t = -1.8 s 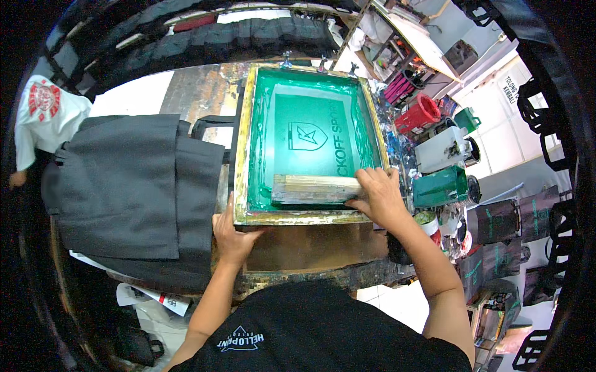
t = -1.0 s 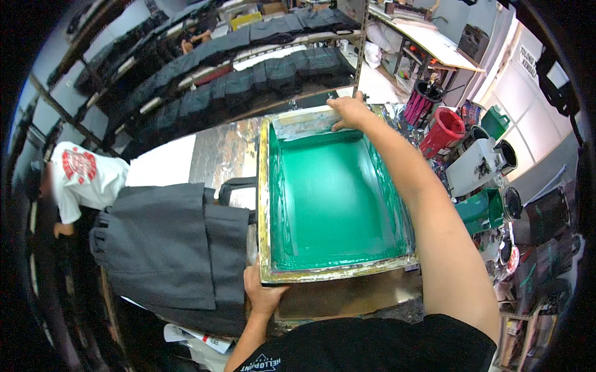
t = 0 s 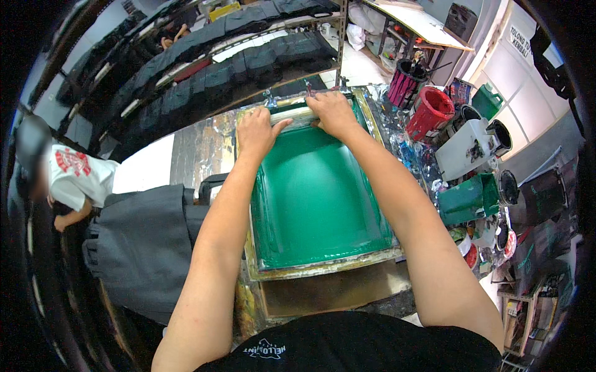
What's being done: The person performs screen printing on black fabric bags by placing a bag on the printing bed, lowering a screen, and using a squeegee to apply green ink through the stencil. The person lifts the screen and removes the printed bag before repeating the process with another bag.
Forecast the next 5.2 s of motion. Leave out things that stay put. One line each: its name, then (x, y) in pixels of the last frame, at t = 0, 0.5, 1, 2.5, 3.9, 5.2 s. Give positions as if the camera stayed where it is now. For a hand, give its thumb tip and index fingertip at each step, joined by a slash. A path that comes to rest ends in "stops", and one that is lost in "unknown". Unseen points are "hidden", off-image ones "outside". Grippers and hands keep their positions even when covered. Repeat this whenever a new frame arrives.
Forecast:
wooden squeegee: (293, 116) (310, 204) (310, 234) (240, 103) (251, 102) (205, 100)
wooden screen frame with green ink: (317, 184) (317, 184) (317, 184) (302, 130) (296, 131) (302, 107)
black fabric tote bag: hidden hidden hidden (324, 209) (42, 198) hidden
black fabric tote bag: (144, 249) (144, 249) (144, 249) (144, 249) (142, 248) (311, 183)
left hand: (291, 121)/(265, 118) (307, 213)/(278, 210) (306, 263)/(272, 234) (258, 229)/(245, 213) (193, 268)/(181, 268) (339, 271)/(330, 233)
right hand: (319, 119)/(310, 102) (343, 204)/(336, 190) (351, 236)/(343, 217) (283, 82)/(346, 77) (295, 81)/(356, 76) (249, 39)/(343, 57)

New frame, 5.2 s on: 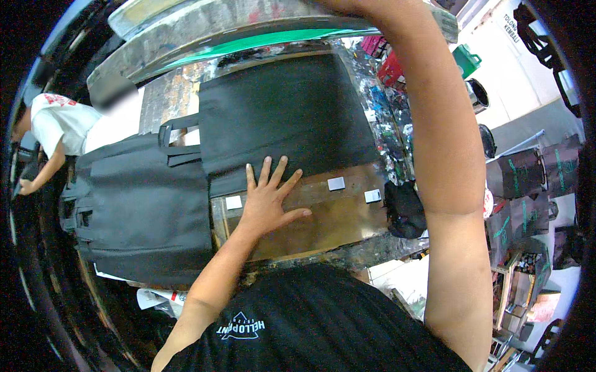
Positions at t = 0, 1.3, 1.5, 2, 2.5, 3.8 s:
wooden squeegee: (177, 9) (282, 155) (281, 171) (266, 75) (256, 51) (277, 124)
wooden screen frame with green ink: (270, 28) (279, 121) (281, 121) stops
left hand: (309, 212)/(299, 172) (254, 213)/(210, 184) (256, 219)/(212, 188) (256, 224)/(213, 191) (253, 221)/(216, 196) (272, 134)/(244, 131)
right hand: outside (323, 168)/(326, 137) (321, 180)/(320, 151) (300, 81)/(293, 54) (286, 55)/(282, 33) (307, 130)/(299, 114)

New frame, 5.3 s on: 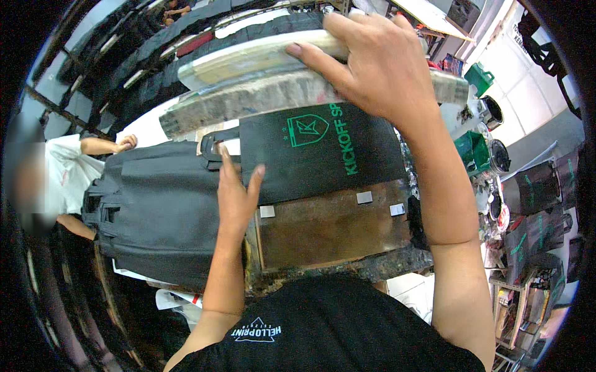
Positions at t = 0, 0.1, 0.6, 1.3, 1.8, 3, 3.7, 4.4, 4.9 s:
wooden squeegee: (265, 58) (259, 46) (261, 27) (262, 23) (253, 17) (257, 15) (259, 10) (211, 19) (226, 28)
wooden screen frame with green ink: (303, 91) (302, 78) (305, 56) (304, 51) (299, 45) (306, 40) (303, 39) (307, 46) (307, 52)
black fabric tote bag: (321, 151) (319, 145) (320, 133) (153, 197) (100, 276) hidden hidden hidden hidden
black fabric tote bag: (168, 209) (168, 209) (168, 209) (173, 211) (176, 211) (150, 206) (196, 188) (297, 149) (315, 141)
left hand: (263, 171)/(223, 147) (261, 194)/(231, 172) (220, 144)/(219, 126) (98, 230)/(87, 229) (243, 214)/(215, 202) (192, 189)/(189, 185) (251, 143)/(247, 143) (325, 195)/(314, 168) (353, 181)/(339, 154)
right hand: (294, 55)/(339, 39) (289, 28)/(345, 37) (279, 21)/(324, 13) (283, 15)/(328, 7) (284, 8)/(329, 5) (283, 2)/(324, 2) (279, 2)/outside outside outside/(331, 4)

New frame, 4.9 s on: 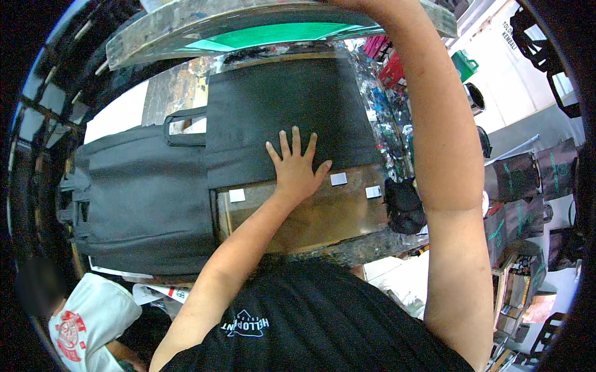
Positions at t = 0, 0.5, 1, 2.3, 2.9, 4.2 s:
wooden squeegee: outside (206, 9) (272, 131) (267, 52) (278, 114) (254, 60)
wooden screen frame with green ink: (279, 23) (268, 25) (273, 113) (287, 122) stops
black fabric tote bag: (287, 121) (286, 133) stops
left hand: (327, 162)/(312, 134) (297, 143)/(262, 114) (246, 201)/(210, 176) (252, 218)/(212, 191) (254, 214)/(211, 187) (251, 220)/(212, 194)
right hand: outside outside (318, 139)/(317, 109) (293, 61)/(290, 38) (317, 122)/(319, 95) (285, 58)/(280, 39)

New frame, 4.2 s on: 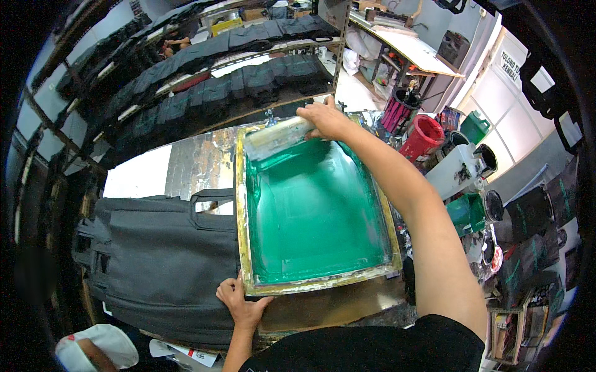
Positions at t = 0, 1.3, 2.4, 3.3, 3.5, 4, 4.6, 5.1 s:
wooden squeegee: (279, 139) (301, 197) (314, 271) (282, 157) (275, 126) (276, 107) (265, 110) (270, 103)
wooden screen frame with green ink: (315, 206) (312, 205) (313, 208) (321, 197) (324, 166) (336, 143) (316, 148) (299, 147)
black fabric tote bag: (319, 238) (319, 238) (319, 238) (319, 238) (319, 214) (336, 222) (160, 239) hidden
left hand: (276, 297)/(239, 271) (296, 205)/(272, 203) (271, 293)/(242, 269) (243, 241)/(202, 215) (257, 260)/(226, 239) (216, 225)/(215, 205) (87, 273)/(79, 261) (266, 282)/(253, 270)
right hand: (309, 137)/(304, 117) (334, 201)/(325, 185) (338, 284)/(338, 265) (310, 145)/(362, 137) (304, 106)/(361, 114) (309, 84)/(351, 85) (292, 102)/(344, 85) (318, 101)/(350, 72)

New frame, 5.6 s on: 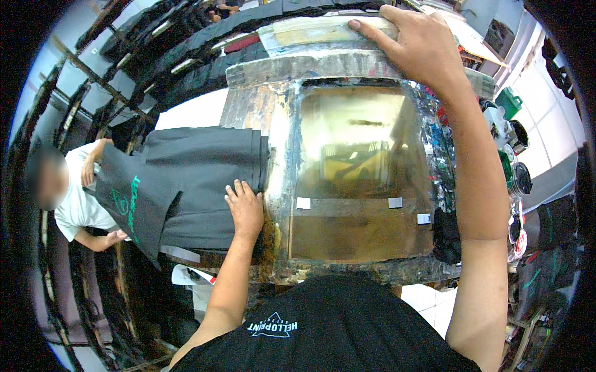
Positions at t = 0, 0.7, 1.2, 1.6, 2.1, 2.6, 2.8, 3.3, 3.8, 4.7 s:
wooden squeegee: (321, 33) (323, 35) (319, 28) (317, 24) (317, 32) (318, 40) (319, 39) (349, 161) (351, 161) (340, 76)
wooden screen frame with green ink: (352, 66) (360, 67) (354, 64) (361, 59) (367, 64) (359, 68) (352, 71) (347, 141) (349, 141) (355, 143)
black fabric tote bag: (207, 186) (201, 180) (232, 160) (324, 148) (353, 139) (355, 148) (356, 151) hidden hidden hidden
left hand: (260, 195)/(245, 183) (252, 182)/(242, 182) (294, 138)/(297, 131) (395, 146)/(391, 135) (383, 215)/(377, 178) (394, 225)/(383, 185) (344, 167)/(314, 137) (317, 213)/(284, 185) (318, 223)/(283, 189) (313, 226)/(284, 195)
right hand: (354, 19)/(400, 42) (352, 24)/(393, 41) (350, 18)/(394, 37) (351, 12)/(392, 29) outside/(389, 16) (351, 12)/(391, 21) (355, 34)/(388, 32) (382, 175)/(386, 151) (383, 172)/(385, 148) (367, 85)/(363, 63)

